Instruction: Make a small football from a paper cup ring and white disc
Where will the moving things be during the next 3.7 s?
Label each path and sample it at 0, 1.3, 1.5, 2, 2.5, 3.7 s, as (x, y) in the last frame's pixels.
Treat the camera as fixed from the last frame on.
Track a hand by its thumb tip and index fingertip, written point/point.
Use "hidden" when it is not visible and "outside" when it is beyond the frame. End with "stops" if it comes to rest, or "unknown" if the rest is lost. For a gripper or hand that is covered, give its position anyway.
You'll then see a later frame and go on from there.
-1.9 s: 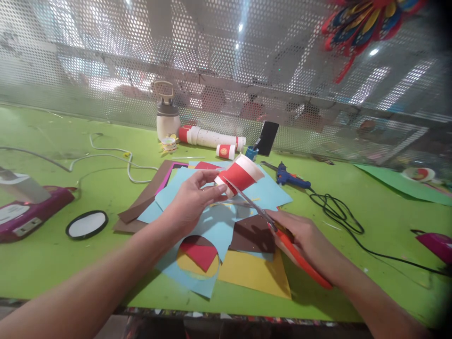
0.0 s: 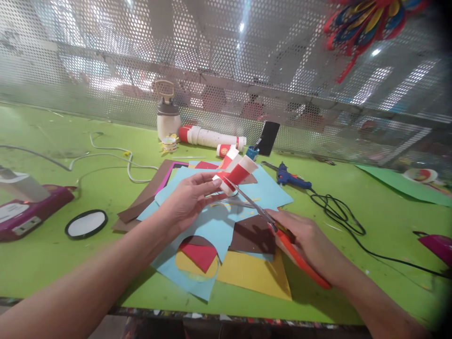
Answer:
red and white paper cup: (232, 178) (231, 178) (231, 179) (230, 178) (230, 180) (207, 176)
scissors with red and yellow handles: (278, 231) (279, 230) (281, 230) (280, 230) (281, 231) (286, 210)
left hand: (225, 180)/(227, 178) (230, 187)/(232, 184) (231, 188)/(231, 182) (229, 184)/(226, 176) (232, 187)/(226, 177) (208, 168)/(207, 173)
right hand: (276, 231)/(259, 216) (277, 229)/(259, 213) (279, 229)/(260, 216) (279, 230)/(258, 212) (280, 231)/(260, 215) (276, 212)/(269, 200)

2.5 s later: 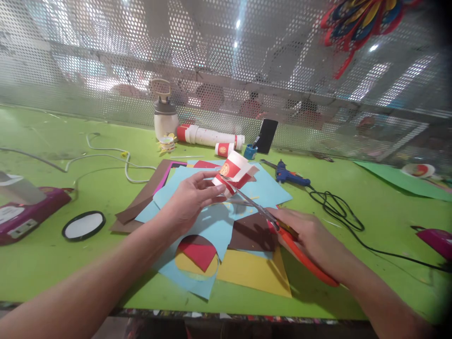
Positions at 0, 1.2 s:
red and white paper cup: (228, 179) (205, 175)
scissors with red and yellow handles: (280, 229) (285, 207)
left hand: (230, 185)/(224, 176) (206, 167)/(205, 172)
right hand: (279, 229)/(259, 213) (275, 210)/(268, 198)

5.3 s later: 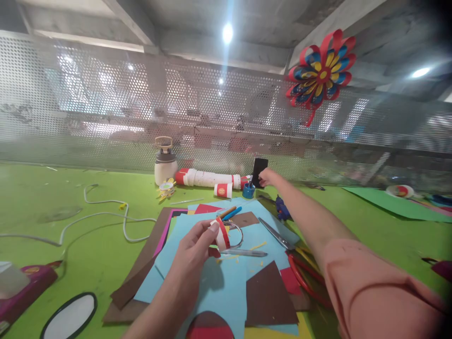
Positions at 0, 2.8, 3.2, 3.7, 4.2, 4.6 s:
red and white paper cup: (221, 234) (218, 231) (223, 235) (234, 241) (220, 227) (217, 226)
left hand: (222, 223)/(225, 224) (219, 220)/(223, 222) (222, 224)/(232, 226) (230, 235)/(235, 223) (211, 219)/(224, 222) (206, 217)/(217, 222)

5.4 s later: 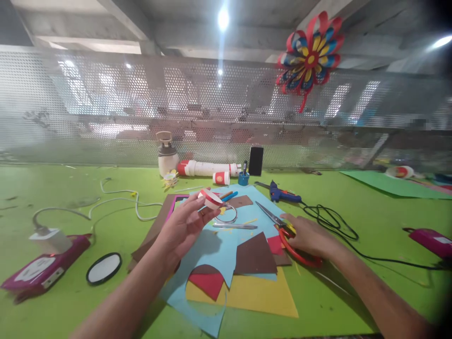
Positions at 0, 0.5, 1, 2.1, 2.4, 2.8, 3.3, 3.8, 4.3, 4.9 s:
red and white paper cup: (211, 200) (211, 199) (218, 202) (224, 204) (225, 206) (217, 203) stops
scissors with red and yellow handles: (282, 227) (292, 217) (283, 223) (264, 231) (270, 229) (266, 241) (263, 245) (265, 249) stops
left hand: (208, 197)/(211, 194) (210, 198)/(211, 189) (224, 207)/(216, 192) (233, 214)/(219, 195) (233, 215)/(221, 198) (216, 202)/(213, 189) stops
right hand: (293, 239)/(281, 219) (293, 225)/(284, 216) (274, 233)/(268, 238) (249, 230)/(244, 223) (258, 227)/(251, 223) (250, 245)/(248, 240) (250, 252)/(249, 244) (252, 252)/(250, 234) (252, 252)/(249, 231) (256, 251)/(252, 232)

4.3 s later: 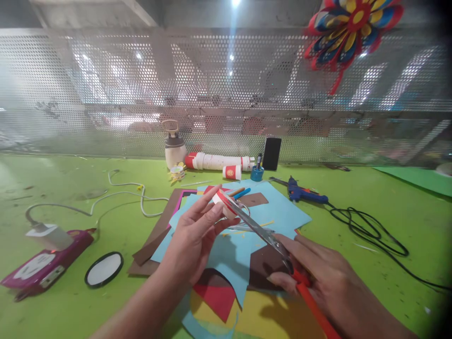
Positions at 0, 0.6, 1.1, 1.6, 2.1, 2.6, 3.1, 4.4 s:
left hand: (223, 201)/(225, 186) (225, 202)/(225, 187) (227, 203)/(223, 185) (229, 205)/(224, 187) (226, 204)/(223, 186) (228, 204)/(225, 187) (228, 203)/(222, 186) (232, 207)/(234, 195)
right hand: (273, 271)/(268, 241) (277, 268)/(271, 242) (276, 267)/(271, 240) (278, 267)/(271, 239) (278, 267)/(272, 243) (277, 268)/(272, 245) (278, 269)/(274, 245) (276, 270)/(272, 252)

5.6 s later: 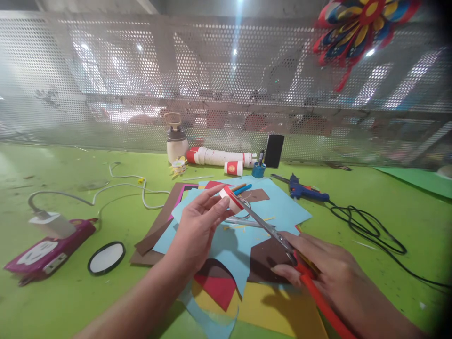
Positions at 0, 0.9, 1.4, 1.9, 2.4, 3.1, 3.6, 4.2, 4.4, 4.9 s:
left hand: (232, 195)/(228, 186) (233, 198)/(229, 186) (229, 193)/(229, 189) (231, 194)/(236, 192) (232, 197)/(230, 188) (234, 197)/(230, 188) (238, 200)/(233, 189) stops

